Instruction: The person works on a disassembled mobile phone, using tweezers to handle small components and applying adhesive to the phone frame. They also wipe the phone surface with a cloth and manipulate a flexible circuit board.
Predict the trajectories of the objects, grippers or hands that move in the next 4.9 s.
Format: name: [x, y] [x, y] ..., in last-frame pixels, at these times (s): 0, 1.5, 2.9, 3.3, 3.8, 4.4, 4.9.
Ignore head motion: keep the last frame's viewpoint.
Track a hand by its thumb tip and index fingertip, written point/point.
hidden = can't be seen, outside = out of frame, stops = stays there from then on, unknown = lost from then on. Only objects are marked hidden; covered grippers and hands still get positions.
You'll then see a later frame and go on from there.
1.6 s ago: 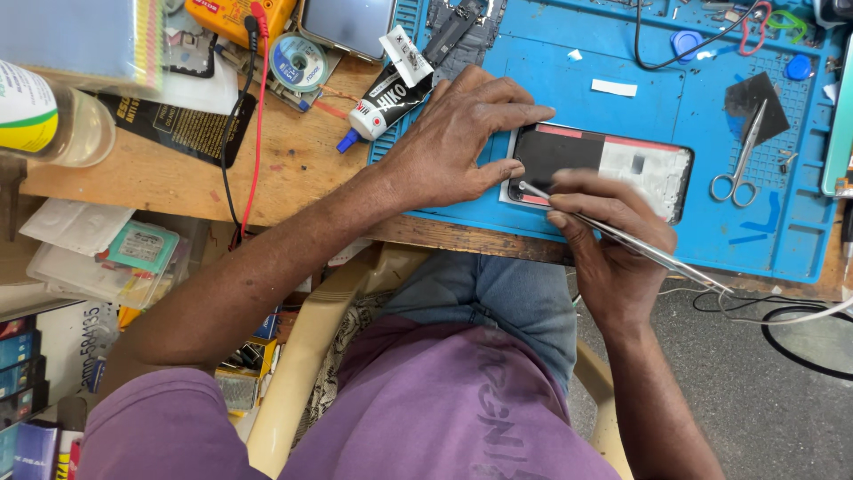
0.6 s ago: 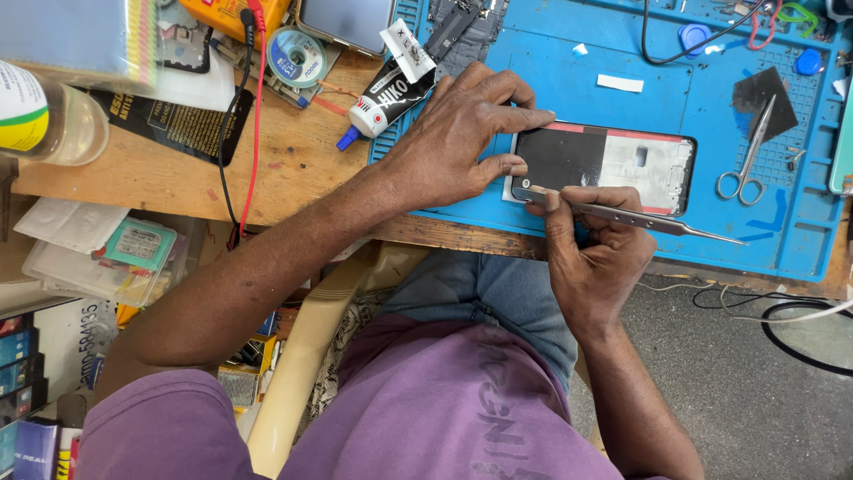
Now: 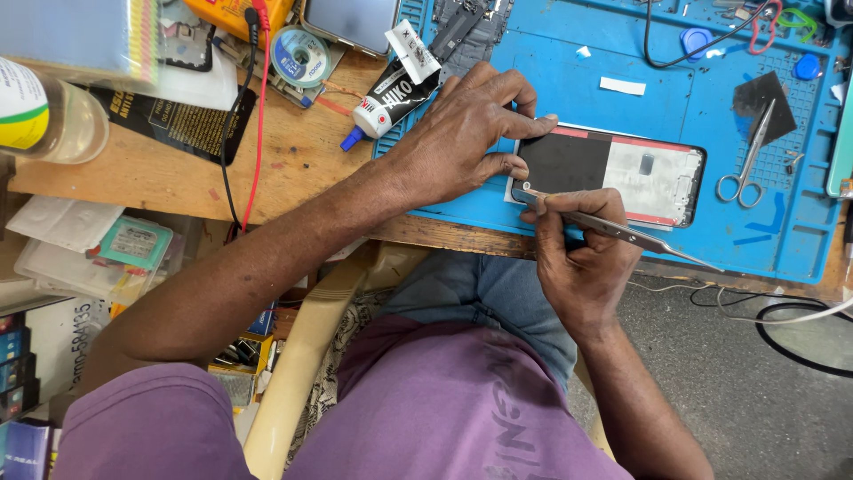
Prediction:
disassembled phone frame: [609, 175] [604, 171] [649, 151] [616, 171] [615, 179] stops
metal tweezers: [621, 232] [616, 241] [738, 234] [753, 202] [741, 203] stops
light blue cloth: hidden hidden hidden hidden outside outside [581, 291]
left hand: [527, 181]/[554, 128] [527, 186]/[549, 127] [545, 206]/[596, 76] [516, 203]/[552, 101] [452, 179]/[459, 154] [434, 182]/[439, 147] [550, 316]/[555, 294]
right hand: [542, 206]/[556, 204] [548, 211]/[561, 212] [720, 263]/[743, 214] [783, 216]/[801, 198] outside outside [621, 325]/[637, 307]

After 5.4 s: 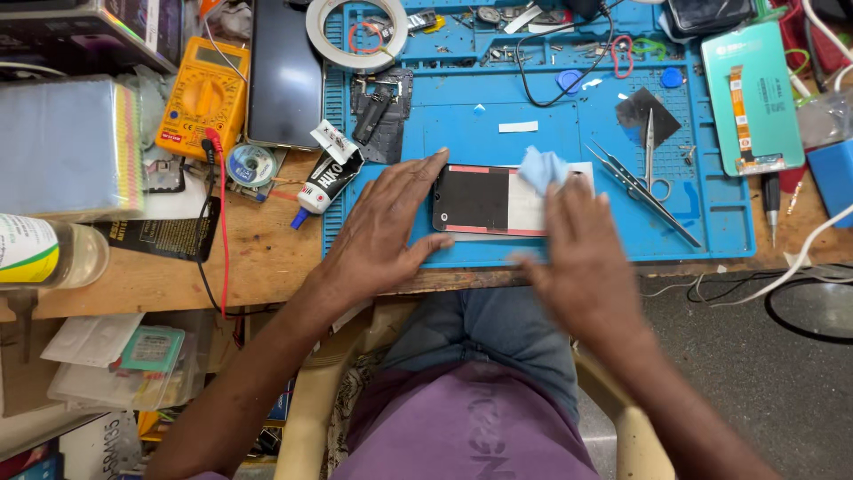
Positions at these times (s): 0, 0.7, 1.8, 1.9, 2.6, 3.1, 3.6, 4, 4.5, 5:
disassembled phone frame: [508, 201] [515, 197] [499, 199] [500, 204] [500, 207] [498, 207] [514, 195] [517, 197] [514, 199] [536, 238]
light blue cloth: [544, 171] [456, 163] [449, 202] [477, 188] [447, 202] [469, 228] [636, 104] stops
left hand: [451, 247]/[442, 149] [446, 250]/[429, 136] [436, 253]/[421, 140] [436, 254]/[421, 141] [436, 246]/[422, 138] [441, 255]/[423, 140] [448, 219]/[434, 140] [440, 185]/[453, 173] [447, 186]/[457, 174] [490, 157]/[507, 140]
right hand: [520, 260]/[559, 194] [440, 255]/[472, 170] [426, 286]/[466, 195] [445, 275]/[480, 195] [419, 295]/[437, 216] [507, 256]/[496, 223] [515, 243]/[515, 160] [518, 244]/[534, 162] [511, 248]/[538, 171] [591, 245]/[505, 209]

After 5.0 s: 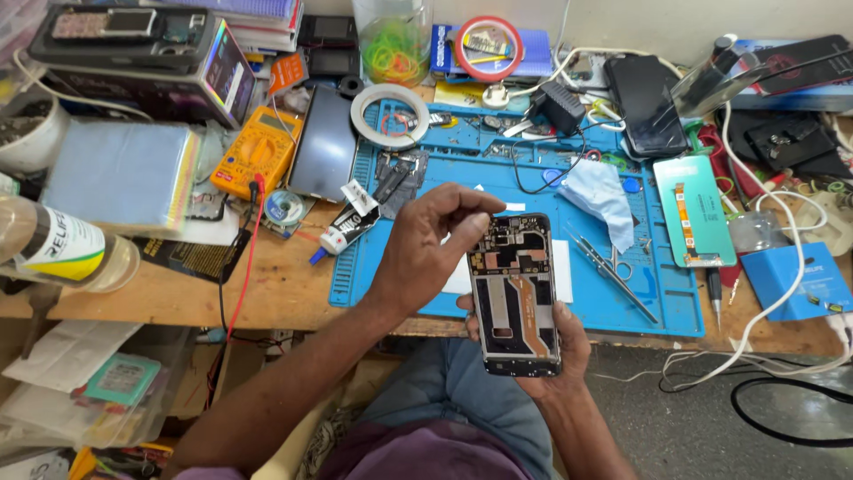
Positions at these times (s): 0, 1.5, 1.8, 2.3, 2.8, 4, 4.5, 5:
disassembled phone frame: [516, 293] [506, 297] [508, 297] [506, 296] [516, 267] [508, 260] stops
light blue cloth: [600, 197] [600, 197] [600, 197] [600, 197] [600, 197] [600, 197] [601, 193] [491, 354]
left hand: [483, 220]/[497, 209] [479, 225]/[475, 225] [479, 221]/[479, 222] [475, 223]/[475, 223] [430, 262]/[437, 214] [417, 300]/[408, 250] [425, 288]/[416, 228] [474, 353]/[476, 339]
right hand: [561, 304]/[491, 269] [548, 306]/[485, 274] [551, 305]/[487, 274] [548, 303]/[487, 271] [523, 310]/[515, 235] [612, 271]/[621, 272] [619, 201]/[633, 192] [501, 372]/[492, 333]

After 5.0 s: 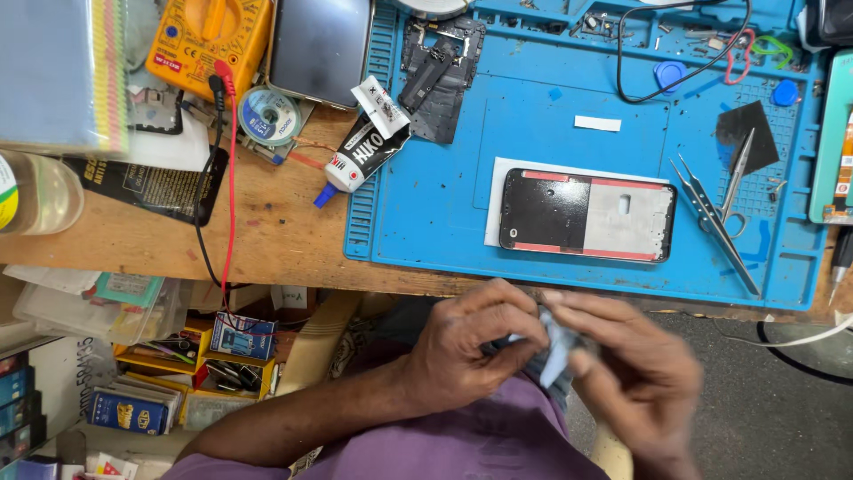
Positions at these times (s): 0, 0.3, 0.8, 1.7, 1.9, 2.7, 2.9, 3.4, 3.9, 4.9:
metal tweezers: [716, 224] [716, 224] [716, 224] [716, 224] [716, 224] [716, 224] [716, 224] [716, 224] [699, 230] [704, 223]
light blue cloth: [553, 344] [583, 265] [543, 213] [525, 229] [521, 235] [526, 264] [517, 216] [751, 132] stops
left hand: [537, 352]/[545, 344] [499, 296]/[501, 211] [516, 259]/[501, 152] [512, 260]/[502, 162] [509, 259]/[502, 161] [503, 260]/[505, 163] [508, 264]/[505, 167] [502, 260]/[503, 169] [372, 211]/[367, 196] [504, 263]/[510, 214]
right hand: [562, 365]/[561, 325] [566, 261]/[566, 236] [554, 227]/[533, 196] [539, 250]/[514, 216] [545, 248]/[513, 218] [534, 268]/[497, 237] [535, 235]/[502, 207] [782, 163]/[794, 102] [724, 239]/[732, 235] [714, 251]/[725, 244]

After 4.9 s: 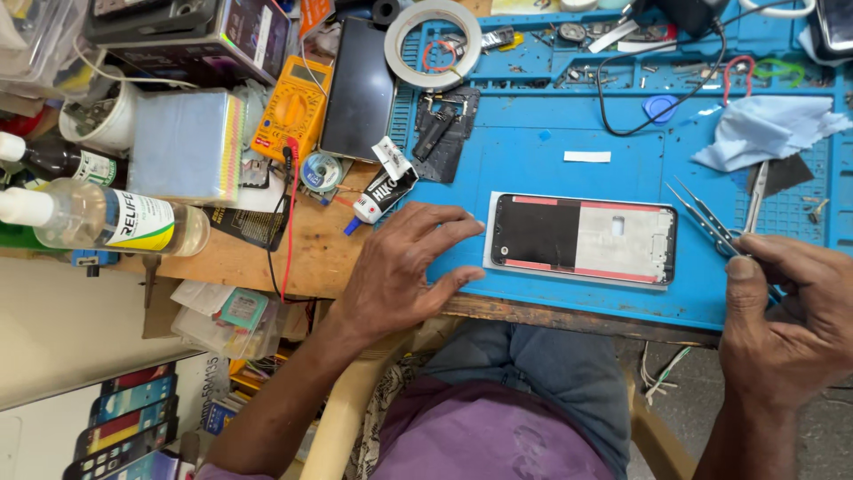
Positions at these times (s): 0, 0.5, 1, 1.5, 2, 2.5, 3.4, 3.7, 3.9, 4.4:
metal tweezers: [726, 240] [715, 230] [725, 229] [728, 246] [787, 217] stops
black and white glue tube: [385, 189] [385, 189] [385, 189] [386, 186] [509, 347] [482, 348] [494, 337] [541, 363] [516, 349] [531, 369]
small blue glue cap: [352, 225] [352, 225] [352, 225] [406, 304] [472, 399] [459, 379] [436, 346] [485, 393] [462, 364] [479, 341]
left hand: [476, 273]/[476, 226] [413, 196]/[409, 173] [304, 145]/[290, 121] [369, 220]/[360, 184] [499, 402]/[492, 340] [474, 376]/[465, 319] [470, 373]/[476, 308] [519, 400]/[522, 339] [495, 390]/[512, 336] [474, 353]/[465, 336]
right hand: [741, 271]/[754, 262] [715, 255]/[721, 244] [725, 248]/[728, 240] [738, 264]/[745, 261] [543, 332]/[538, 286] [504, 336]/[514, 304] [590, 351]/[603, 287] [554, 345]/[585, 290] [529, 366]/[566, 308] [528, 395]/[544, 372]

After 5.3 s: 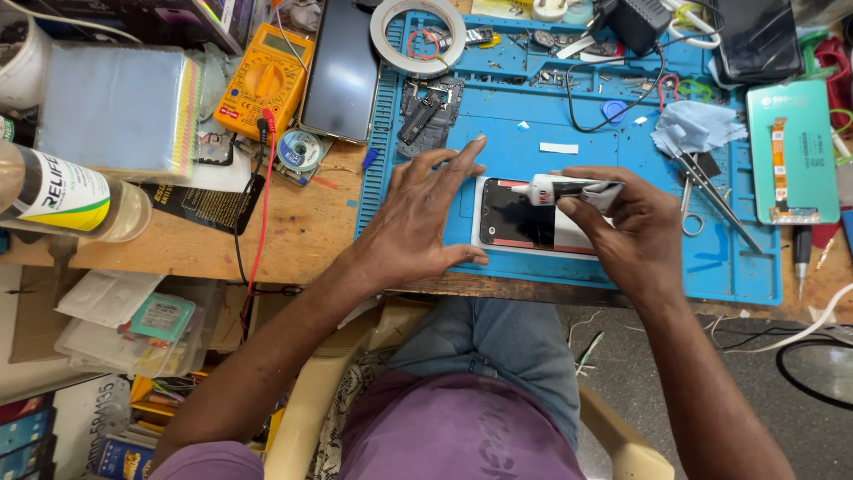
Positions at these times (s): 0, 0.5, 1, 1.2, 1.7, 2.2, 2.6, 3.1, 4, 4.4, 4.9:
black and white glue tube: [570, 192] [543, 183] [540, 183] [541, 185] [540, 185] [539, 180] stops
left hand: [486, 270]/[477, 134] [481, 251]/[472, 132] [480, 249]/[471, 129] [480, 250]/[471, 130] [479, 250]/[470, 132] [480, 249]/[470, 130] [480, 250]/[470, 131] [482, 251]/[469, 133] [481, 247]/[469, 131] [482, 248]/[469, 131] [481, 257]/[472, 126]
right hand: [561, 204]/[568, 172] [539, 195]/[540, 169] [534, 194]/[535, 168] [537, 198]/[536, 172] [534, 198]/[537, 171] [533, 190]/[535, 166] [533, 192]/[538, 167] [532, 190]/[537, 167] [535, 183]/[541, 162] stops

